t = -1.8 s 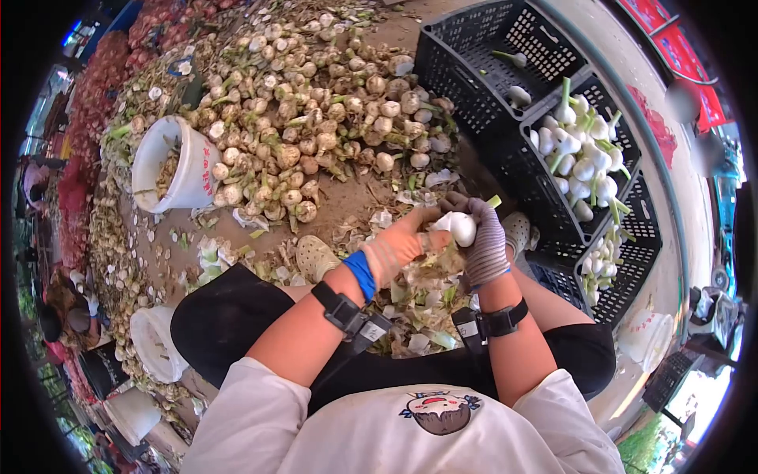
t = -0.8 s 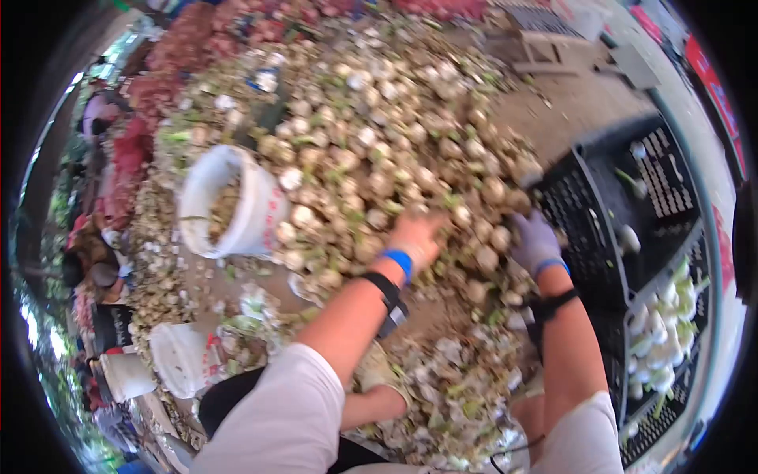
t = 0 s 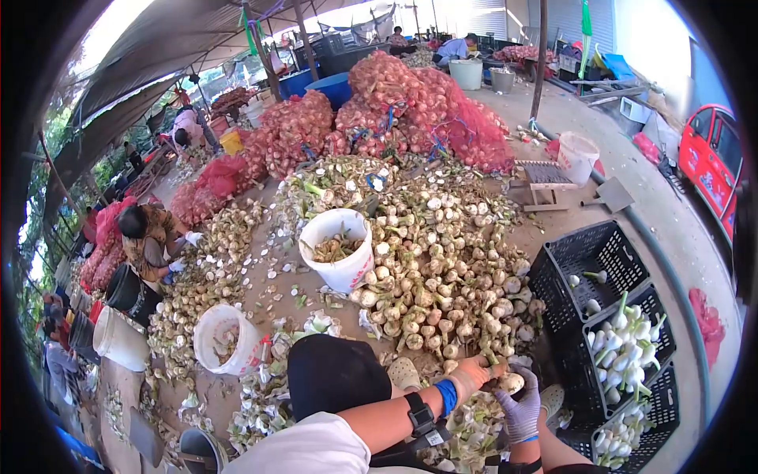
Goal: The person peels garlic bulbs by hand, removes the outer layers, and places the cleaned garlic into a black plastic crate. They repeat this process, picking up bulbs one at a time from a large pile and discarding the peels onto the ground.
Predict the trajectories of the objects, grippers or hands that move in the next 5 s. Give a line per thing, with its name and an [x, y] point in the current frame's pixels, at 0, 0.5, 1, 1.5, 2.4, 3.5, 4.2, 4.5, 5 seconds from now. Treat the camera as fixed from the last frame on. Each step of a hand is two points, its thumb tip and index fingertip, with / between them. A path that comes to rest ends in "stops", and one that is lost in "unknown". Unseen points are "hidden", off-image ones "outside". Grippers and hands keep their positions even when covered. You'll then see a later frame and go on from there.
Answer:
garlic bulb with green stalk: [510, 382] [505, 389] [484, 397] [497, 404] [496, 384] [597, 278] stops
left hand: [504, 363]/[497, 371] [508, 402]/[504, 391] [499, 382]/[494, 382] [484, 376]/[483, 374] [498, 366]/[490, 361] [430, 348]/[440, 339] [496, 373]/[489, 376] [492, 381]/[489, 382] [488, 402]/[491, 393]
right hand: [495, 394]/[516, 371] [504, 424]/[525, 401] [482, 416]/[518, 386] [528, 377]/[511, 383] [504, 353]/[501, 356] [544, 335]/[527, 337] [485, 400]/[501, 379] [514, 390]/[507, 380] [519, 385]/[518, 380]

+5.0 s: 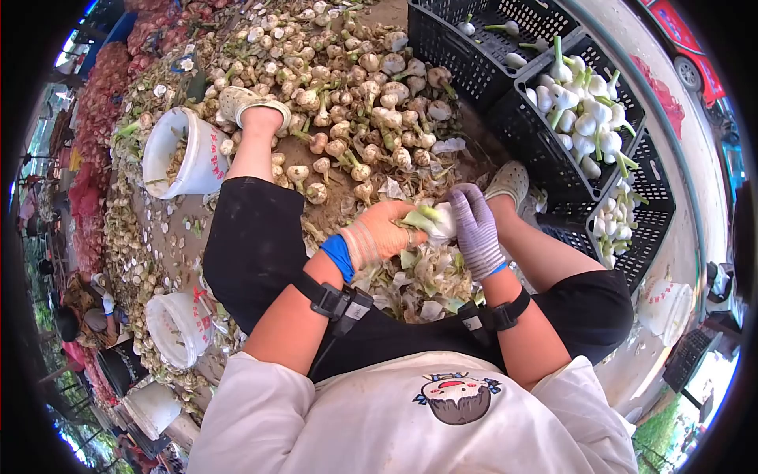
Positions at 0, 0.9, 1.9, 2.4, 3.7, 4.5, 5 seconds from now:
garlic bulb with short stem: [441, 222] [432, 207] [496, 5] stops
garlic bulb with short stem: [316, 192] [316, 192] [434, 205] [441, 217] [491, 25] stops
garlic bulb with green stem: hidden hidden [358, 171] [358, 171] [360, 175] [447, 197] [436, 210]
left hand: [423, 236]/[422, 218] [387, 231]/[381, 212] [411, 189]/[412, 184] [427, 230]/[442, 214] [362, 166]/[355, 171] [432, 206]/[440, 198] [409, 200]/[416, 184]
right hand: [456, 193]/[453, 184] [441, 185]/[437, 195] [419, 222]/[435, 182] [450, 186]/[442, 185] [423, 204]/[433, 177] [467, 179]/[439, 191] [443, 188]/[429, 201]

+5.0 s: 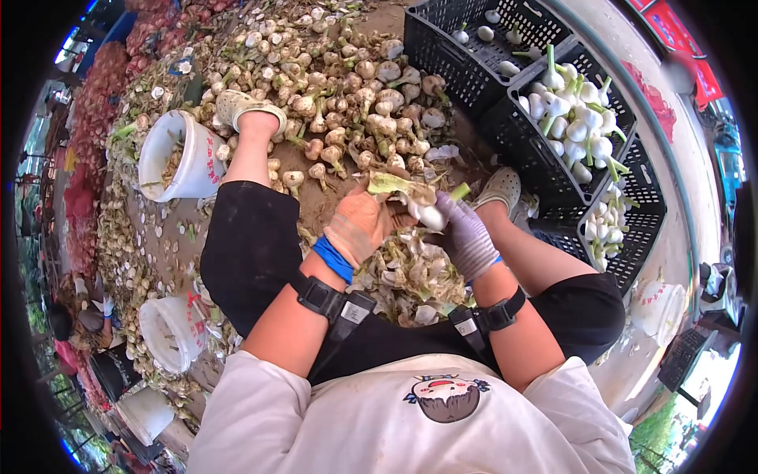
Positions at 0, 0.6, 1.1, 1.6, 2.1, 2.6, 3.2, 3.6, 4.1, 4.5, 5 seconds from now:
garlic bulb with long stalk: [293, 179] [350, 179] [414, 183] [445, 215] [441, 203] [442, 220] [436, 200] [469, 29] stops
small garlic bulb: [356, 195] [356, 195] [356, 195] [356, 195] [356, 195] [356, 195] [356, 195] [356, 188] [412, 210] [442, 207] [429, 212]
left hand: [405, 205]/[412, 189] [301, 180]/[298, 165] [416, 209]/[400, 192] [425, 190]/[420, 191] [411, 191]/[413, 190] [421, 233]/[426, 212] [409, 246]/[418, 248] [357, 202]/[366, 197] [408, 188]/[400, 186] [417, 209]/[418, 196] [414, 209]/[415, 202]
right hand: [439, 193]/[424, 206] [444, 215]/[448, 191] [399, 205]/[420, 165] [432, 240]/[439, 197] [461, 196]/[440, 190] [462, 187]/[439, 200] [442, 175]/[427, 183] [468, 108]/[440, 118] [407, 227]/[416, 192] [445, 202]/[437, 193] [426, 231]/[432, 194]

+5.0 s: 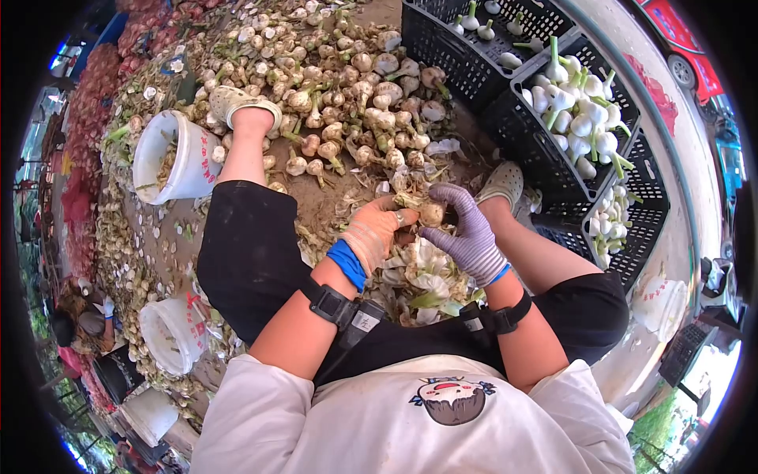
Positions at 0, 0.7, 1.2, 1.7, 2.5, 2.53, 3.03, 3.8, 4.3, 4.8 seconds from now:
small garlic bulb: [431, 213] [441, 209] [435, 220] [482, 197] hidden hidden hidden hidden hidden hidden
small garlic bulb: hidden hidden hidden hidden [427, 193] [428, 196] [455, 216] [433, 219] [437, 216] [439, 214]
left hand: [415, 209]/[416, 202] [434, 223]/[427, 201] [405, 206]/[408, 192] [409, 253]/[421, 236] [424, 175]/[411, 186] [425, 178]/[413, 188] [435, 222]/[437, 214] [375, 188]/[382, 178] [423, 218]/[414, 206] [422, 220]/[409, 192]
right hand: [427, 232]/[434, 194] [456, 186]/[456, 189] [455, 189]/[435, 204] [500, 180]/[487, 179] [423, 218]/[432, 181] [426, 220]/[435, 183] [458, 197]/[447, 208] [422, 240]/[419, 213] [425, 236]/[434, 202] [429, 233]/[443, 201]

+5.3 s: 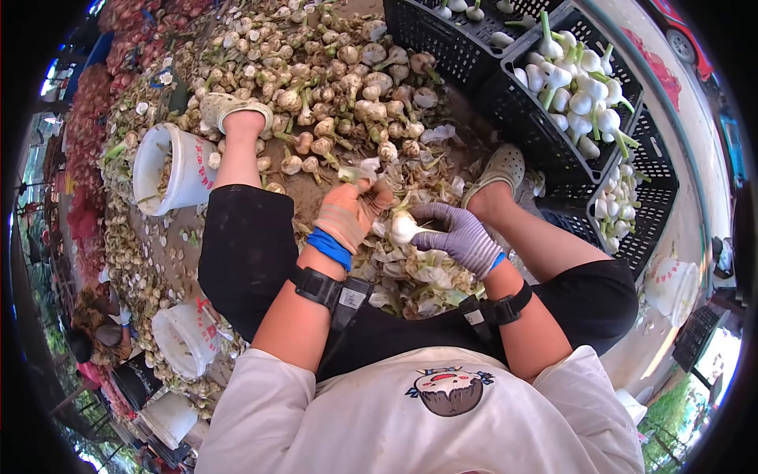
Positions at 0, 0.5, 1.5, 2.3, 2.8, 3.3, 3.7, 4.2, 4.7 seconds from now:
small garlic bulb: [404, 226] [415, 212] [633, 162] hidden hidden hidden hidden hidden hidden
small garlic bulb: [387, 152] [387, 152] [384, 153] [440, 208] [453, 213] [460, 196] [462, 188] hidden hidden
left hand: [378, 192]/[373, 182] [395, 216]/[397, 192] [392, 157]/[375, 156] [421, 194]/[416, 187] [438, 219]/[436, 202] [418, 182]/[424, 174] [445, 181]/[446, 174] [366, 128]/[370, 116] [415, 167]/[411, 168]
right hand: [415, 240]/[414, 216] [437, 212]/[435, 203] [602, 171]/[588, 162] [435, 215]/[436, 192] [460, 184]/[455, 176] [467, 175]/[451, 177] [468, 170]/[455, 172] [504, 148]/[480, 149] [428, 215]/[438, 167]

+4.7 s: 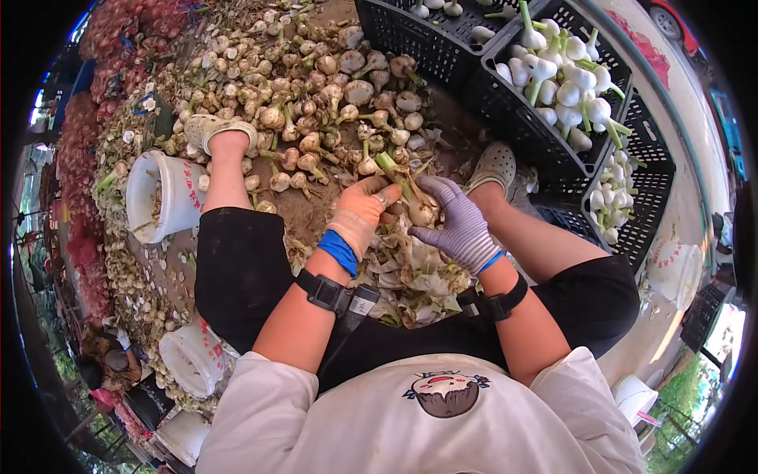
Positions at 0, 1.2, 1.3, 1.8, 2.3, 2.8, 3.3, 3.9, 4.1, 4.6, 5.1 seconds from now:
large garlic bulb with long stalk: [420, 209] [428, 218] [440, 223] [445, 213] outside hidden hidden hidden hidden hidden hidden
garlic bulb with green stalk: hidden hidden hidden hidden hidden [369, 182] [426, 175] [414, 201] [435, 205] [446, 120] [487, 24]
garlic bulb with green stem: hidden hidden hidden hidden hidden hidden hidden hidden hidden [301, 166] [343, 170]
left hand: [397, 182]/[394, 181] [399, 217]/[407, 197] [428, 239]/[431, 215] [404, 276]/[389, 244] [268, 167]/[257, 143] [308, 155]/[313, 162] [376, 202]/[372, 193] [359, 202]/[360, 185] [382, 219]/[387, 205] [388, 226]/[384, 203] [348, 181]/[348, 167]
right hand: [414, 229]/[422, 179] [461, 197]/[428, 202] [467, 193]/[442, 199] [462, 180]/[447, 189] [381, 81]/[369, 96] [327, 201]/[324, 154] [402, 210]/[401, 178] [425, 188]/[400, 209] [430, 184]/[410, 191] [449, 107]/[418, 115] [377, 162]/[383, 158]

